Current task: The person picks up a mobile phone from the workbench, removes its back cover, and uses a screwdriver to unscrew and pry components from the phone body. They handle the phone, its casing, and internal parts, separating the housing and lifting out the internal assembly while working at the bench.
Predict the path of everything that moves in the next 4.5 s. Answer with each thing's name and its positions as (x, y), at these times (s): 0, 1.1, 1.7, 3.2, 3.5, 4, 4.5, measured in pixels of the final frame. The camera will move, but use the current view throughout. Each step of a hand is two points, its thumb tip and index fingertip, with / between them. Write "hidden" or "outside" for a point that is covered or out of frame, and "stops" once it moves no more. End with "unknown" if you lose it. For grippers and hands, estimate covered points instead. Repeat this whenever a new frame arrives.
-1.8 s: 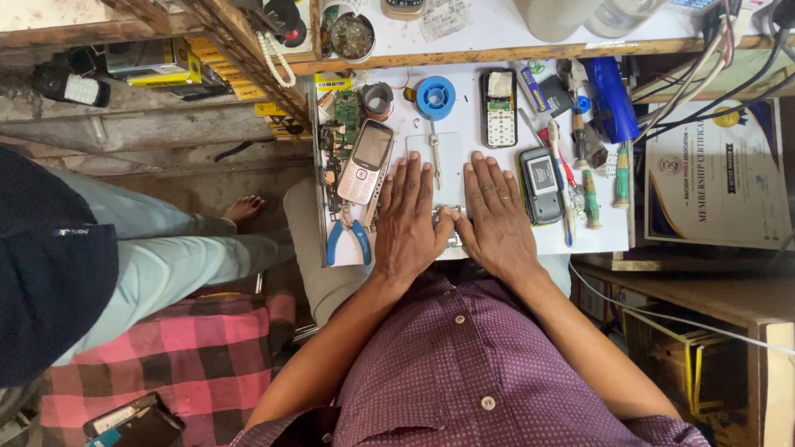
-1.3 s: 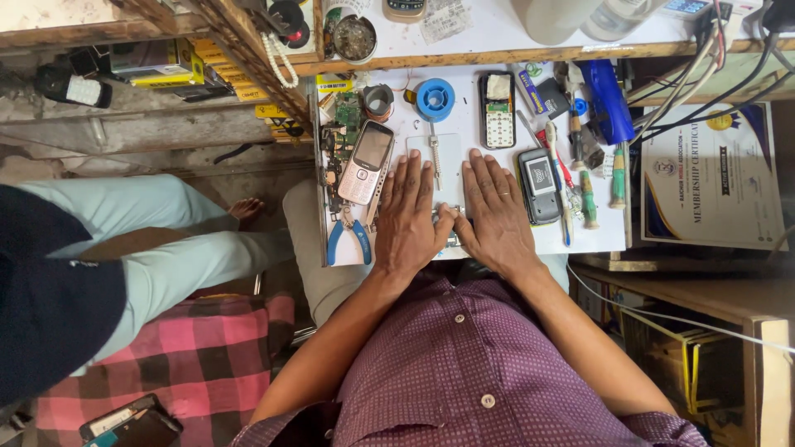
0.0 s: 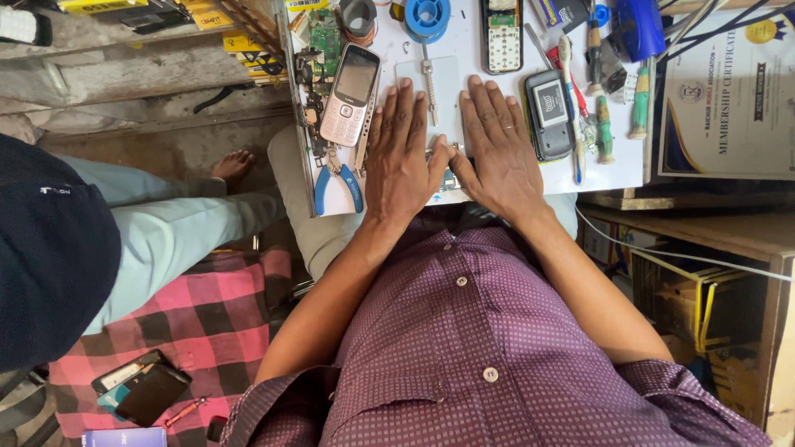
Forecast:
pink keypad phone body: (350, 96) (356, 97) (337, 94) (448, 111) (435, 109) (436, 117) (440, 121)
left hand: (443, 135)/(419, 90) (360, 107)/(337, 98) (335, 102)/(322, 84) (443, 130)/(423, 65) (457, 134)/(404, 54) (439, 124)/(414, 69) (453, 135)/(413, 65)
right hand: (448, 146)/(467, 92) (438, 163)/(436, 127) (399, 167)/(389, 126) (465, 153)/(471, 114) (462, 163)/(462, 129) (467, 167)/(461, 138) (465, 178)/(466, 144)

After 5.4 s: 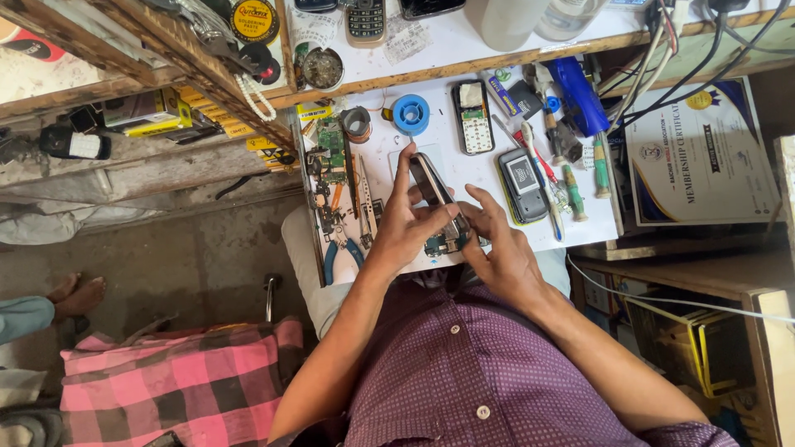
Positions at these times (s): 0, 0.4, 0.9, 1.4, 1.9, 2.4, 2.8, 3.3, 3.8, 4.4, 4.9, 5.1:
pink keypad phone body: (439, 197) (438, 195) (394, 172) (386, 172) (382, 172) (446, 225) (500, 275) (361, 222) (282, 222) (304, 217) (330, 210) (342, 207)
teal circuit board: (439, 243) (439, 243) (452, 239) (454, 236) (465, 234) (490, 228) (453, 195) (408, 171) (372, 167) (357, 175) (344, 183) (344, 183)
flat circuit board holder with metal clamps: (400, 168) (400, 168) (400, 168) (400, 168) (400, 168) (400, 168) (400, 168) (400, 168) (400, 168) (400, 168) (400, 168) (410, 181)
left hand: (455, 207)/(409, 143) (451, 205)/(411, 145) (410, 185)/(361, 132) (399, 182)/(349, 133) (394, 182)/(344, 133) (453, 253)/(429, 162) (495, 313)/(514, 217) (374, 242)/(329, 171) (296, 230)/(236, 187) (315, 228)/(260, 177) (341, 220)/(289, 166) (354, 218)/(305, 163)
right hand: (470, 239)/(476, 187) (467, 235)/(471, 199) (484, 250)/(475, 217) (484, 249)/(468, 221) (490, 254)/(474, 219) (507, 239)/(498, 215) (476, 217)/(465, 199) (430, 196)/(422, 176) (398, 188)/(388, 168) (367, 220)/(358, 200) (430, 216)/(424, 193) (441, 226)/(435, 206)

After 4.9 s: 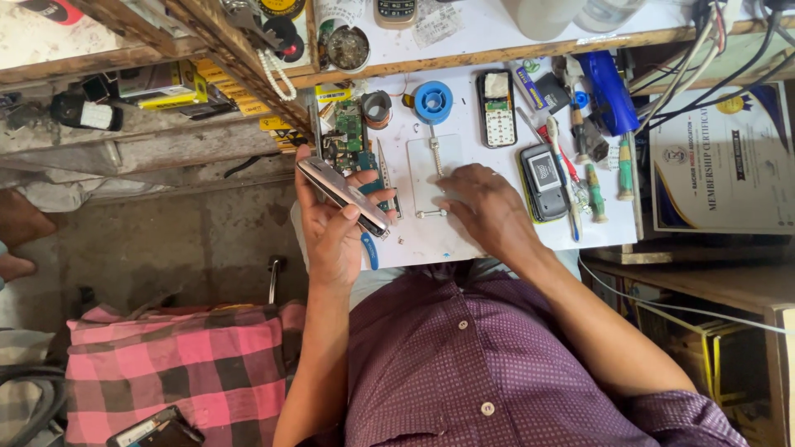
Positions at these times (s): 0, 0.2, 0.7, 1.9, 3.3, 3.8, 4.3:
pink keypad phone body: (344, 197) (356, 195) (370, 196) (438, 186) (426, 180) (381, 183) (402, 200)
pink phone back cover: hidden hidden hidden (445, 186) (470, 204) (467, 214) (467, 214)
flat circuit board holder with metal clamps: (436, 174) (437, 174) (429, 170) (423, 127) stops
left hand: (355, 209)/(304, 150) (368, 207)/(320, 147) (381, 207)/(335, 146) (449, 199)/(409, 135) (395, 160)/(427, 140) (346, 163)/(386, 150) (399, 185)/(409, 171)
right hand: (444, 209)/(440, 185) (454, 220)/(450, 199) (452, 214)/(443, 202) (469, 233)/(461, 194) (484, 248)/(475, 230) (471, 226)/(465, 205) (452, 222)/(441, 196)

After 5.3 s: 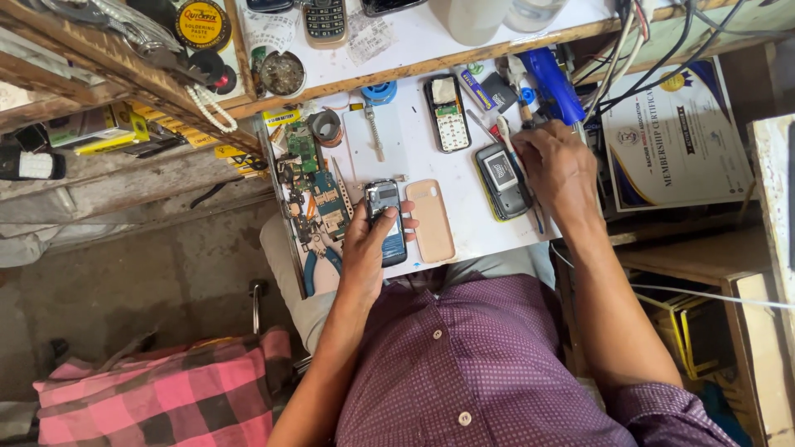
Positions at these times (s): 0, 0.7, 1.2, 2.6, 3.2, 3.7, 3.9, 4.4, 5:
pink keypad phone body: (386, 222) (387, 222) (387, 223) (394, 220) (406, 222) (410, 218) (410, 218) (390, 194) (377, 173)
red screwdriver: (497, 133) (497, 133) (516, 148) (529, 170) (435, 219) (400, 246) (398, 246) (398, 253) (408, 250)
left hand: (392, 209)/(396, 196) (392, 208)/(396, 196) (393, 208)/(396, 196) (392, 210)/(392, 190) (413, 217)/(411, 195) (416, 216)/(414, 191) (416, 215)/(414, 190) (392, 193)/(381, 158) (378, 173)/(353, 132)
right hand: (523, 146)/(519, 137) (519, 150)/(515, 136) (526, 154)/(521, 134) (552, 170)/(546, 141) (490, 193)/(523, 157) (477, 199)/(502, 177) (477, 198)/(502, 178) (481, 201)/(502, 182) (479, 206)/(500, 186)

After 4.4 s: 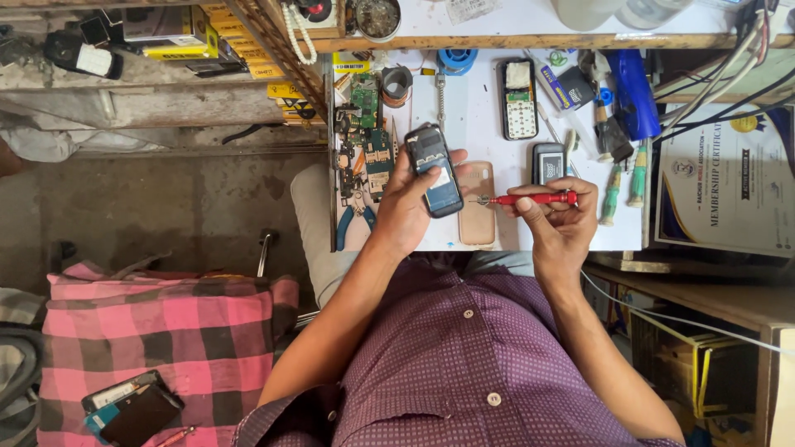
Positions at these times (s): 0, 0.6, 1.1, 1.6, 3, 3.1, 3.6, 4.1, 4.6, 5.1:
pink keypad phone body: (434, 170) (426, 146) (439, 170) (443, 185) (447, 192) (447, 192) (444, 204) (442, 201) stops
red screwdriver: (532, 199) (527, 202) (531, 196) (529, 199) (508, 201) (509, 201) (505, 210) (503, 203) (499, 200) (499, 198)
left hand: (437, 170)/(433, 133) (429, 146)/(412, 100) (448, 172)/(452, 139) (452, 190)/(450, 136) (455, 204)/(458, 153) (453, 203)/(455, 152) (448, 218)/(454, 167) (447, 217)/(449, 164) (444, 214)/(446, 159) (445, 214)/(445, 158)
right hand: (524, 198)/(551, 184) (521, 203)/(547, 187) (523, 201)/(552, 185) (524, 203)/(543, 198) (504, 205)/(518, 198) (506, 205)/(517, 198) (501, 210)/(502, 205) (496, 205)/(502, 194) (492, 211)/(500, 185) (492, 206)/(489, 186)

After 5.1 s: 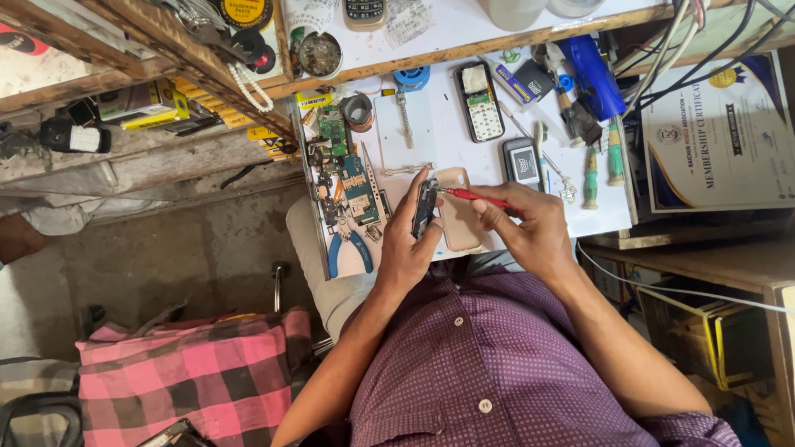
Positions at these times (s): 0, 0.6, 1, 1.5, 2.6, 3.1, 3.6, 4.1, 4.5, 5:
pink keypad phone body: (425, 207) (430, 207) (429, 206) (428, 206) (432, 198) (457, 189) (466, 163) (450, 160) (420, 158) (419, 163)
flat circuit board holder with metal clamps: (404, 129) (404, 129) (404, 129) (404, 129) (404, 129) (404, 129) (404, 129) (408, 123) (396, 110) (395, 107)
red screwdriver: (481, 199) (485, 192) (484, 193) (483, 194) (497, 192) (536, 183) (554, 184) (552, 189) (544, 191) (546, 193)
left hand: (434, 222)/(423, 169) (450, 220)/(430, 165) (449, 219)/(429, 165) (446, 217)/(428, 164) (445, 214)/(426, 159) (459, 213)/(449, 163) (458, 187)/(454, 143) (458, 180)/(433, 143) (436, 170)/(411, 141) (438, 169)/(416, 145)
right hand: (476, 208)/(470, 189) (484, 201)/(478, 183) (486, 201)/(478, 185) (485, 203)/(477, 186) (495, 203)/(493, 185) (528, 191)/(533, 171) (546, 189)/(552, 174) (545, 193)/(548, 178) (535, 196)/(539, 181) (537, 196)/(542, 185)

